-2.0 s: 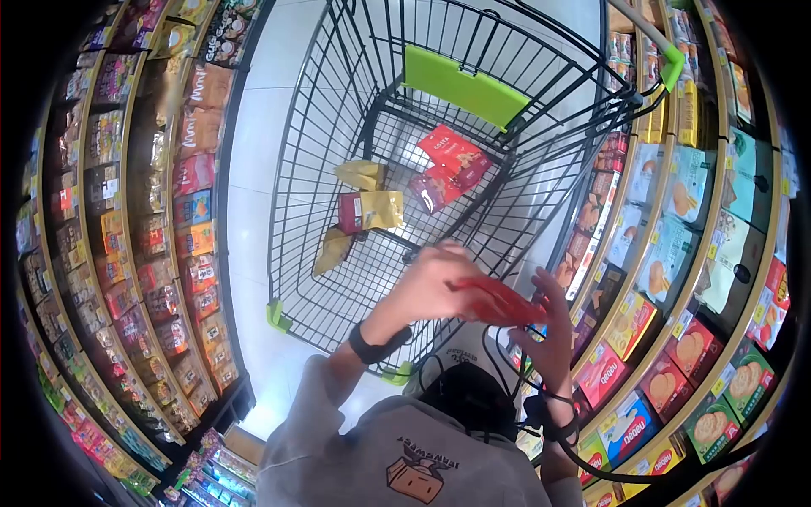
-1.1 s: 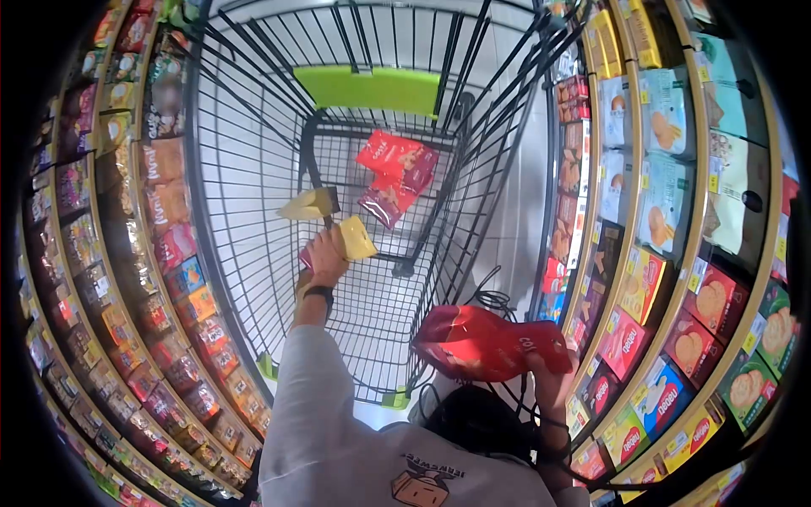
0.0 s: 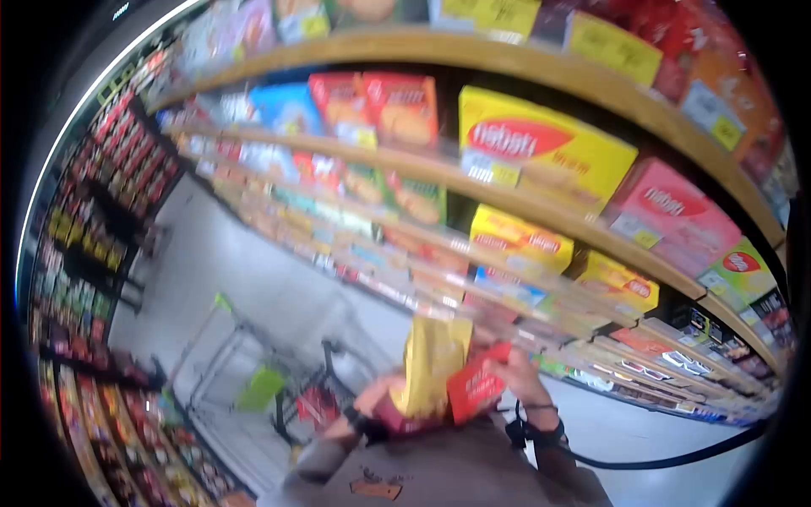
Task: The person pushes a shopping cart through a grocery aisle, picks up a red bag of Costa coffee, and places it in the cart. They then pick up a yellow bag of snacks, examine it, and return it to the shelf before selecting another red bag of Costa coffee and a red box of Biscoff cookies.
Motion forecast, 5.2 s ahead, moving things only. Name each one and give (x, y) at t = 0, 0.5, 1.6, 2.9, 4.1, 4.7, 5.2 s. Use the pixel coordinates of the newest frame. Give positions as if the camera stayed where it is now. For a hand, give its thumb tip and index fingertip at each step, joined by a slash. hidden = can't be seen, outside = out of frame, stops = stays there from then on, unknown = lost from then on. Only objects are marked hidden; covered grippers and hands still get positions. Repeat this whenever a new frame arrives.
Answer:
red Costa bag: (479, 384) (416, 354) (394, 356) (470, 395) (472, 364) (540, 371) (559, 375)
yellow Costa bag: (428, 370) (366, 343) hidden outside outside outside outside
left hand: (403, 380)/(421, 368) (362, 349)/(386, 321) (377, 325)/(384, 313) outside outside outside outside
right hand: (481, 359)/(476, 354) (421, 336)/(420, 329) (412, 340)/(419, 323) (507, 394)/(509, 382) (507, 356)/(501, 352) (571, 358)/(564, 356) (588, 368)/(583, 365)

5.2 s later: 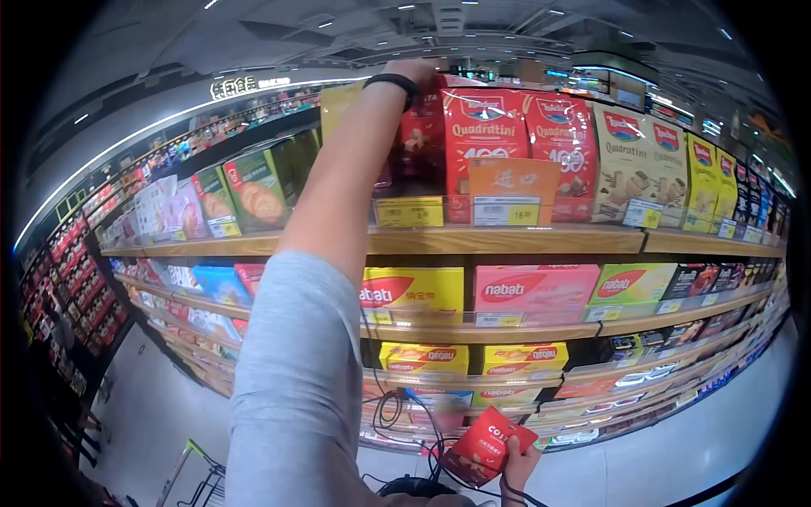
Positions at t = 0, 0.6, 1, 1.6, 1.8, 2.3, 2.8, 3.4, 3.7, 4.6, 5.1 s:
red Costa bag: (488, 447) (492, 447) (495, 450) (489, 444) (486, 445) (490, 447) (490, 448) (497, 449) (497, 456) (505, 457) (497, 451)
yellow Costa bag: (340, 117) (340, 117) (340, 117) (347, 146) (352, 146) (361, 147) (344, 128) stops
red Costa bag: (423, 133) (418, 132) (415, 133) (414, 130) (414, 130) (414, 130) (421, 136) (431, 127) (420, 109) (421, 109) (422, 134)
left hand: (426, 83)/(436, 68) (407, 87)/(412, 76) (407, 103)/(419, 79) (339, 124)/(364, 86) (347, 123)/(379, 90) (357, 128)/(377, 91) (420, 112)/(443, 57) (433, 128)/(442, 102) (441, 104)/(438, 101) (441, 108)/(442, 95) (425, 126)/(428, 120)
right hand: (512, 433)/(509, 432) (519, 434)/(513, 436) (522, 437)/(516, 437) (515, 430)/(509, 432) (513, 431)/(507, 433) (519, 431)/(512, 433) (519, 431)/(514, 434) (527, 436)/(520, 437) (526, 444)/(519, 444) (536, 444)/(530, 443) (527, 435)/(520, 438)

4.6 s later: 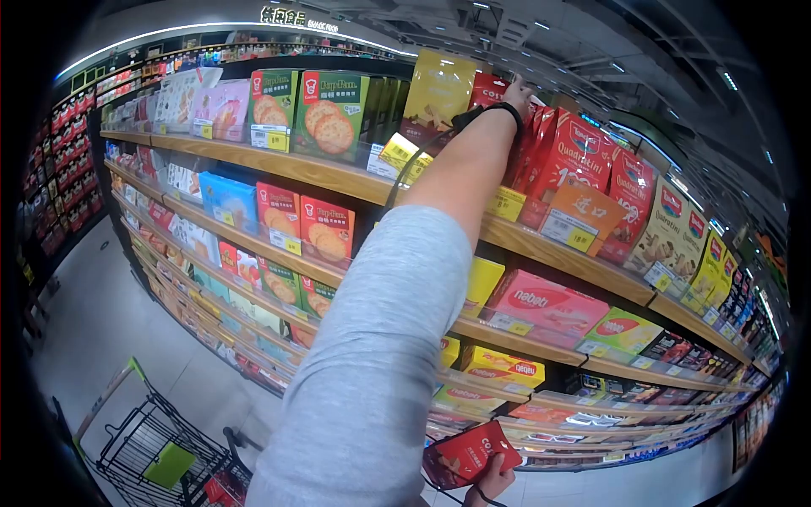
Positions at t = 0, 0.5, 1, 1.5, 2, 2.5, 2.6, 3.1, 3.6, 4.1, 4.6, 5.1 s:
red Costa bag: (470, 456) (465, 449) (469, 452) (459, 448) (461, 448) (468, 447) (467, 447) (464, 447) (466, 447) (459, 455) (461, 455) (473, 412)
yellow Costa bag: (438, 96) (438, 96) (438, 96) (438, 96) (448, 109) (446, 114) (445, 113) (445, 113) (441, 108) (436, 115) stops
red Costa bag: (494, 108) (497, 131) (498, 119) (496, 121) (496, 121) (496, 121) (496, 121) (496, 121) (496, 121) (497, 125) (496, 127) hidden
left hand: (516, 115)/(519, 104) (507, 126)/(509, 122) (490, 148)/(492, 142) (486, 82)/(501, 62) (484, 60)/(477, 47) (472, 76)/(482, 64) (467, 76)/(473, 63) (471, 71)/(473, 64) (487, 75)/(480, 58) (504, 77)/(505, 74) (523, 67)/(521, 62) (570, 249)/(568, 227)
right hand: (503, 450)/(495, 449) (499, 439)/(489, 441) (505, 443)/(494, 445) (494, 438)/(486, 439) (497, 442)/(490, 441) (505, 439)/(497, 439) (504, 439)/(496, 438) (501, 438)/(493, 439) (504, 441)/(494, 441) (497, 449)/(488, 449) (498, 451)/(489, 449) (517, 403)/(513, 399)

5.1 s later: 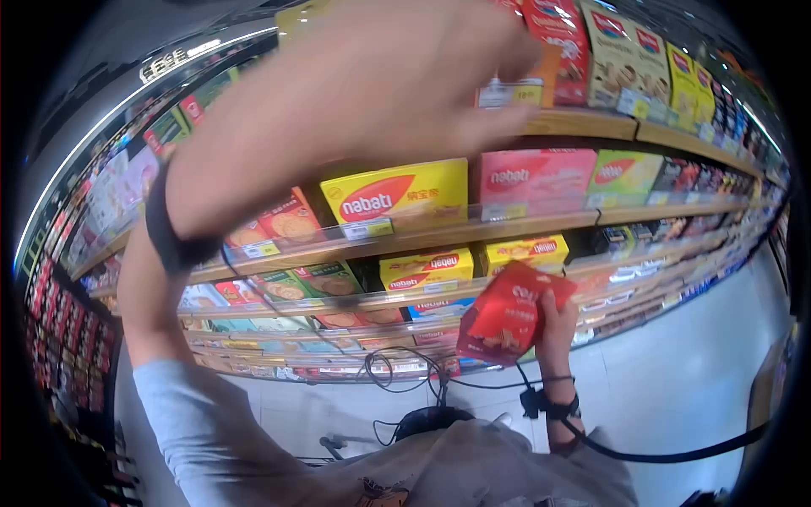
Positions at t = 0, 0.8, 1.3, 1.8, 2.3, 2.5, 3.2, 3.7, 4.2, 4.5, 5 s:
red Costa bag: (512, 313) outside outside (390, 26) (391, 37) (391, 37) (382, 29) stops
shopping cart with green trim: (228, 467) (228, 467) (228, 467) (228, 467) (228, 467) (228, 467) (228, 467) (228, 467) outside outside (241, 470)
left hand: (494, 105)/(479, 82) outside outside outside outside outside (307, 124)/(291, 81) (208, 469)/(207, 463) outside outside (345, 505)/outside
right hand: (547, 288)/(543, 286) (550, 307)/(524, 289) (575, 334)/(541, 321) (578, 346)/(538, 340) (580, 338)/(540, 337) (580, 338)/(543, 336) (523, 319)/(486, 331) (407, 330)/(392, 354) (309, 388)/(316, 406) (292, 413)/(304, 430) (290, 427)/(304, 437)

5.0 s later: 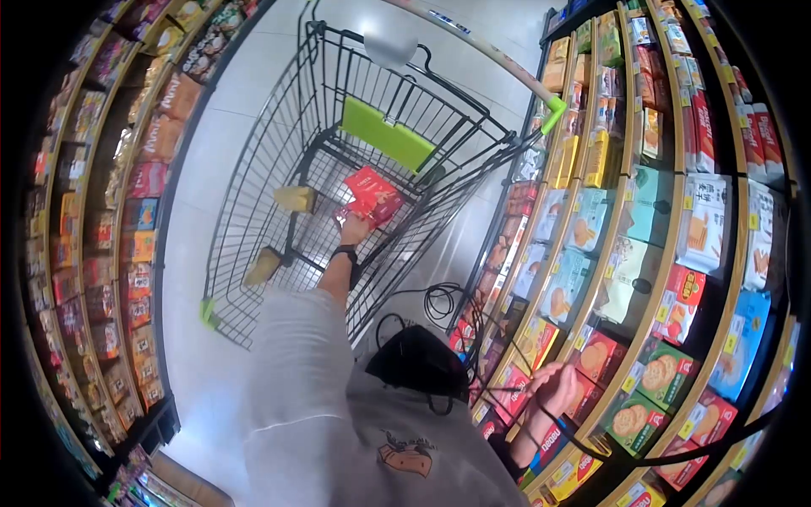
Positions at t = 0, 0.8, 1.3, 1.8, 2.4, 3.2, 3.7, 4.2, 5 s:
red Costa bag: (375, 193) (395, 194) hidden hidden outside hidden hidden hidden hidden
left hand: (370, 218)/(361, 213) (405, 190)/(397, 179) unknown
right hand: (573, 362)/(550, 365) (527, 334)/(512, 336) unknown

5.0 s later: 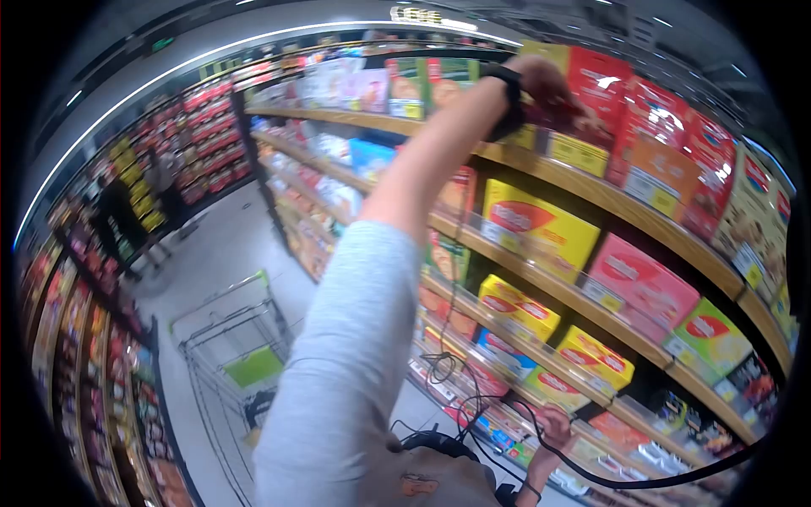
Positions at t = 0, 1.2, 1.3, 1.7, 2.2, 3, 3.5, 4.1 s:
red Costa bag: (596, 98) hidden hidden hidden hidden (557, 82) (557, 82) hidden
red Costa bag: (298, 414) (298, 414) (298, 414) (294, 410) (285, 411) (409, 314) (452, 318) (595, 87)
left hand: (576, 101)/(568, 104) (224, 396)/(221, 398) (246, 416)/(240, 416) (301, 425)/(279, 414) (296, 415)/(275, 415) (407, 349)/(364, 281) (436, 280)/(438, 268) (571, 61)/(571, 56)
right hand: (581, 430)/(547, 413) (433, 341)/(411, 368) (407, 330)/(393, 360) (359, 314)/(354, 337) (363, 311)/(356, 335) (390, 370)/(442, 325) (433, 362)/(477, 329) (456, 369)/(470, 345)

